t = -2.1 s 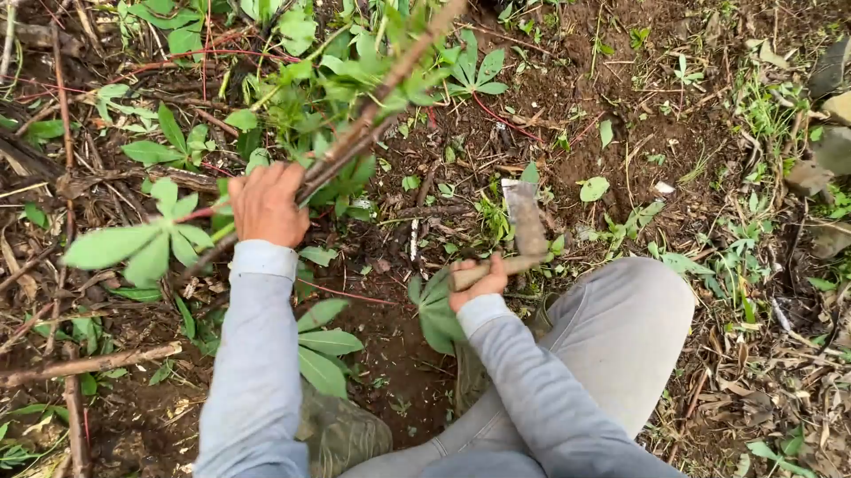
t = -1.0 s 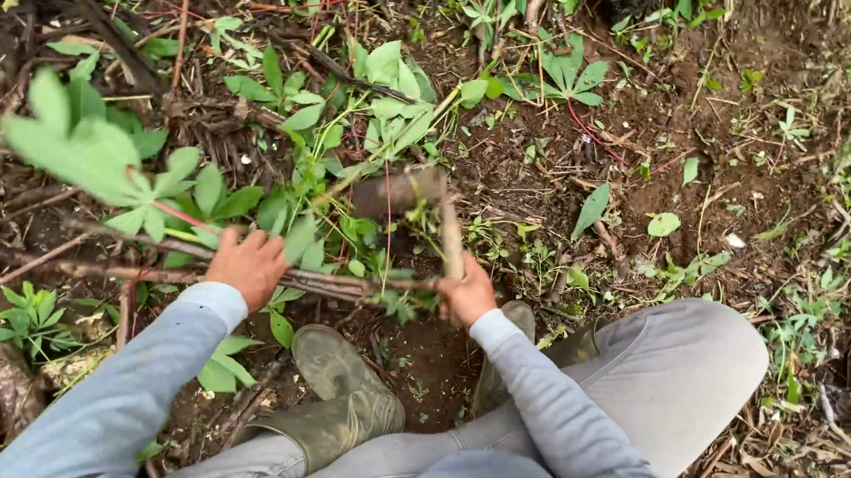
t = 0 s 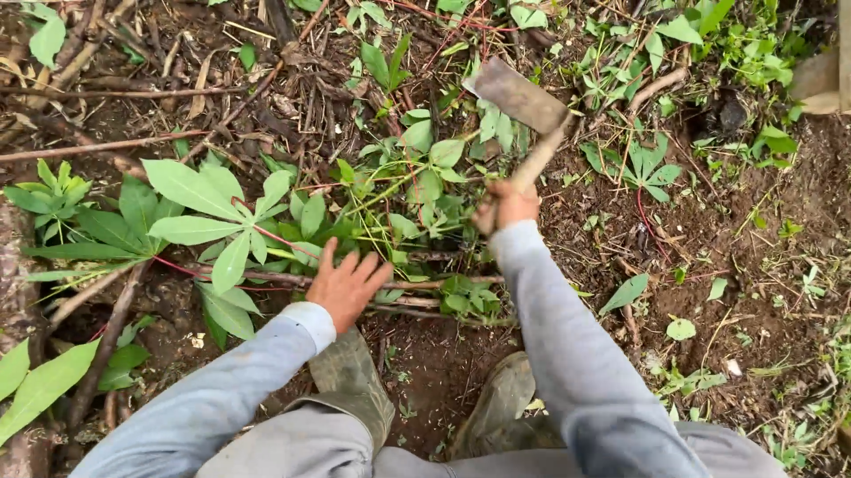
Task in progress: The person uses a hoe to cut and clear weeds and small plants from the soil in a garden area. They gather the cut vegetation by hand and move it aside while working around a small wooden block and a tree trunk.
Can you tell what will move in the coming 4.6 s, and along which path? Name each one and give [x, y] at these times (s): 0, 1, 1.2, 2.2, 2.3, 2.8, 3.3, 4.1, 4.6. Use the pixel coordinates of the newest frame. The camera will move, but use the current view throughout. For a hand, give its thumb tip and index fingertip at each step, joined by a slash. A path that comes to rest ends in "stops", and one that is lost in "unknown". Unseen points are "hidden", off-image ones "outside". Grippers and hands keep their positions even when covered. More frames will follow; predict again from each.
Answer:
small hand hoe with wooden handle: [539, 149] [490, 179] [480, 260] [503, 334] [504, 330] [435, 216] [441, 133] [419, 240] [459, 197]
bundle of cut cassava stems and weeds: [319, 266] [338, 272] [351, 270] [374, 262] [374, 259] [281, 232] [251, 249] [295, 252] [329, 201]
left hand: [363, 291]/[389, 266] [386, 291]/[429, 283] [395, 295]/[435, 290] [403, 304]/[460, 275] [402, 309]/[452, 269] [320, 230]/[327, 187] [301, 250]/[311, 207] [323, 262]/[351, 218] [356, 213]/[383, 185]
right hand: [489, 183]/[500, 177] [460, 226]/[468, 215] [463, 324]/[473, 303] [476, 388]/[484, 376] [478, 391]/[483, 366] [422, 288]/[426, 261] [408, 178]/[414, 172] [401, 302]/[418, 273] [443, 268]/[456, 239]

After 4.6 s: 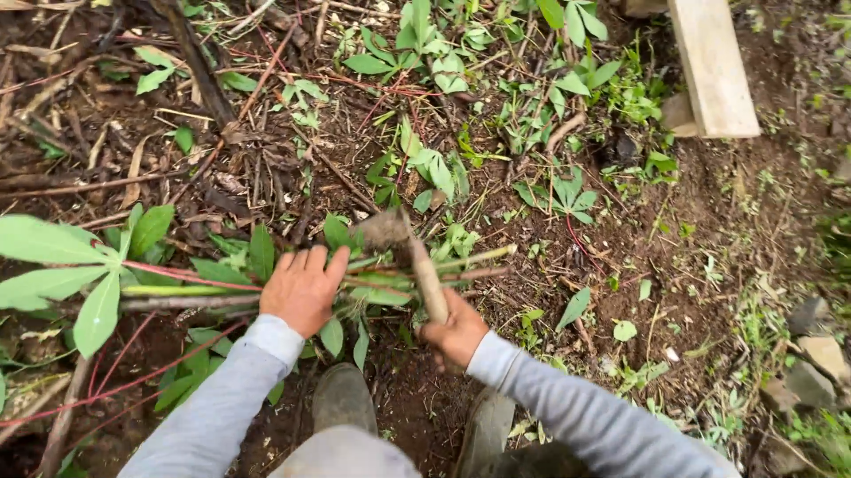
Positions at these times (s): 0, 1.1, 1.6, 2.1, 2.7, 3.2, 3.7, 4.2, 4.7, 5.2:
small hand hoe with wooden handle: [422, 262] [626, 101] [643, 110] [639, 131] [699, 191] [607, 137] [617, 151] [644, 105] [581, 77] [535, 144]
bundle of cut cassava stems and weeds: [293, 281] [462, 162] [463, 179] [471, 194] [471, 200] [435, 192] [442, 202] [443, 209] [460, 224] [430, 216]
left hand: [320, 288]/[344, 258] [487, 182]/[516, 152] [468, 194]/[513, 169] [478, 205]/[521, 183] [479, 211]/[522, 186] [440, 197]/[486, 180] [468, 200]/[491, 185] [465, 207]/[491, 189] [485, 230]/[520, 210] [455, 218]/[492, 189]
right hand: [418, 332]/[424, 301] [586, 123]/[598, 128] [617, 144]/[624, 142] [618, 163]/[617, 157] [670, 182]/[677, 186] [589, 172]/[586, 170] [583, 173]/[584, 171] [607, 135]/[613, 131] [567, 122]/[569, 119] [541, 187]/[538, 179]

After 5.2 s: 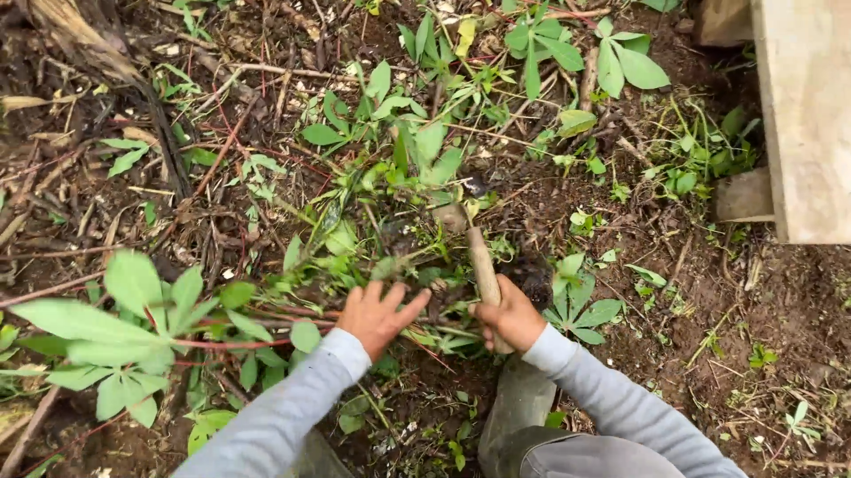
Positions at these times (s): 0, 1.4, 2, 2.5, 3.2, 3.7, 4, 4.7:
small hand hoe with wooden handle: [477, 250] [568, 54] [535, 56] [531, 41] [621, 87] [415, 162] [571, 82] [456, 198]
bundle of cut cassava stems and weeds: [339, 321] [314, 332] [324, 332] [318, 328] [325, 328] [321, 334] [323, 334] [317, 340]
left hand: [377, 321]/[424, 294] [344, 360]/[379, 296] [345, 356]/[378, 298] [342, 346]/[380, 298] [356, 318]/[381, 300] [354, 321]/[378, 302] [351, 325]/[377, 304] [354, 331]/[374, 310]
right hand: [471, 308]/[477, 292] [527, 75]/[525, 74] [516, 108]/[521, 99] [502, 89]/[517, 79] [569, 132]/[577, 125] [416, 216]/[415, 203] [520, 123]/[529, 114] [453, 249]/[452, 232]

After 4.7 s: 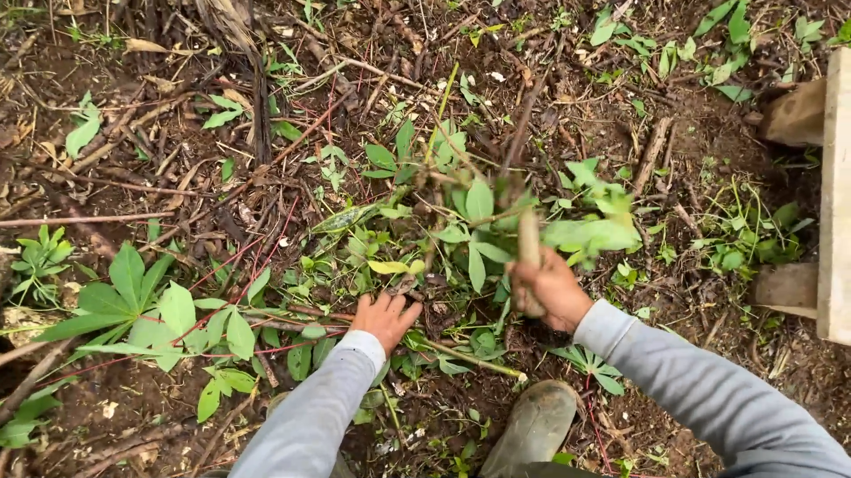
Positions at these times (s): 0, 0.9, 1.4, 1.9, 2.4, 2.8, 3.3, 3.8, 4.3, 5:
small hand hoe with wooden handle: [527, 223] [604, 83] [563, 106] [486, 165] [543, 292] [498, 179] [567, 315] [552, 291] [536, 294] [576, 312]
bundle of cut cassava stems and weeds: [359, 325] [359, 319] [360, 320] [367, 324] [392, 315] [395, 315] [435, 298] [419, 301] [416, 332] [447, 309]
left hand: [395, 325]/[418, 310] [399, 321]/[419, 309] [398, 321]/[419, 310] [396, 330]/[429, 308] [406, 342]/[449, 285] [404, 326]/[459, 299] [453, 300]/[495, 272] [462, 321]/[475, 312] [429, 380]/[433, 307] [472, 306]/[398, 325]
right hand: [514, 269]/[513, 254] [557, 129]/[578, 121] [538, 162]/[556, 151] [476, 218]/[487, 200] [544, 365]/[553, 350] [485, 236]/[497, 221] [553, 384]/[563, 361] [561, 352]/[564, 336] [553, 337]/[559, 333] [552, 358]/[570, 348]

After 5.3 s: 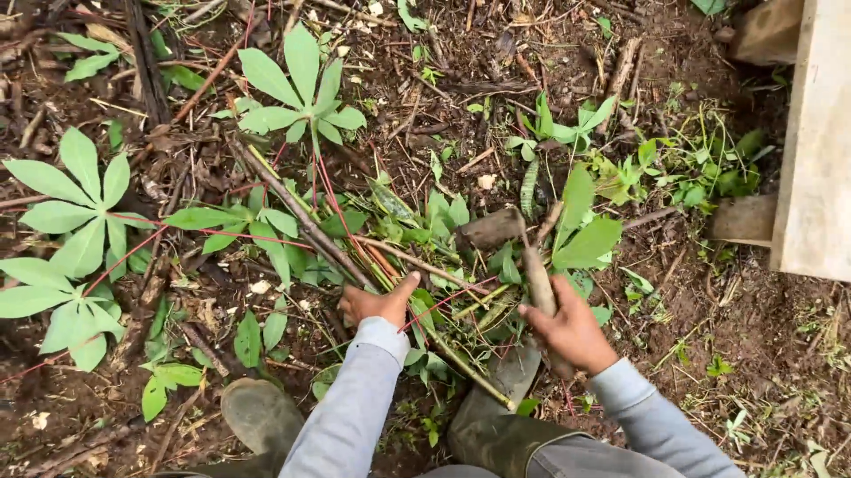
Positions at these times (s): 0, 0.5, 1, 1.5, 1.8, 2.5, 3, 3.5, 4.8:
small hand hoe with wooden handle: [533, 263] [688, 281] [528, 266] [559, 231] [497, 260] [475, 244] [250, 326] hidden hidden
bundle of cut cassava stems and weeds: [399, 272] [395, 271] [389, 263] [390, 258] [395, 253] [368, 231] [64, 352] hidden hidden
left hand: [425, 275]/[346, 287] [419, 275]/[346, 286] [417, 285]/[352, 278] [407, 266]/[351, 279] [412, 269]/[357, 283] [412, 272]/[356, 283] [236, 428]/[185, 424] unknown
right hand: [521, 312]/[530, 293] [668, 275]/[666, 282] [525, 271]/[534, 271] [522, 244]/[530, 247] [479, 279]/[488, 275] [463, 277]/[470, 274] [235, 453]/[256, 399] unknown

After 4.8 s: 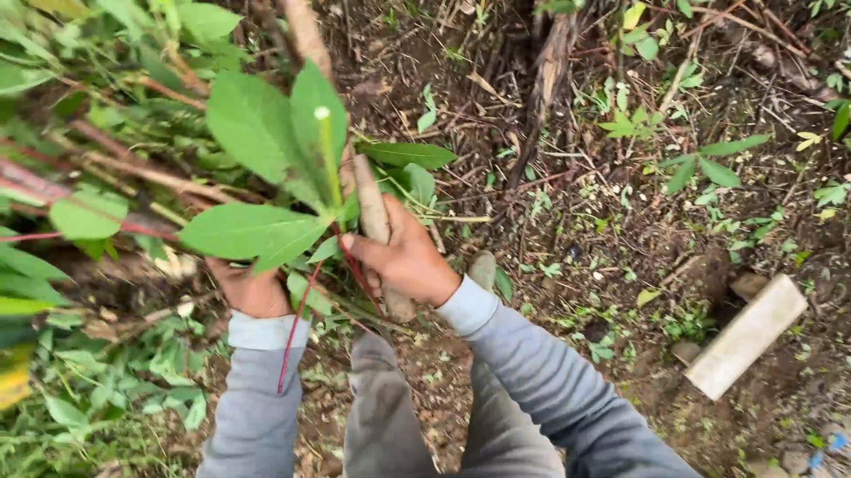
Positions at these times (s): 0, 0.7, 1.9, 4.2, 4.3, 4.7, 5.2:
small hand hoe with wooden handle: [371, 206] [229, 154] [230, 169] outside outside outside outside
bundle of cut cassava stems and weeds: [213, 179] [129, 106] [172, 99] hidden hidden hidden hidden
left hand: [309, 236]/[234, 218] [192, 176]/[121, 164] [191, 183]/[130, 174] unknown
right hand: [343, 244]/[349, 208] [211, 192]/[235, 181] [275, 220]/[266, 205] outside outside outside outside

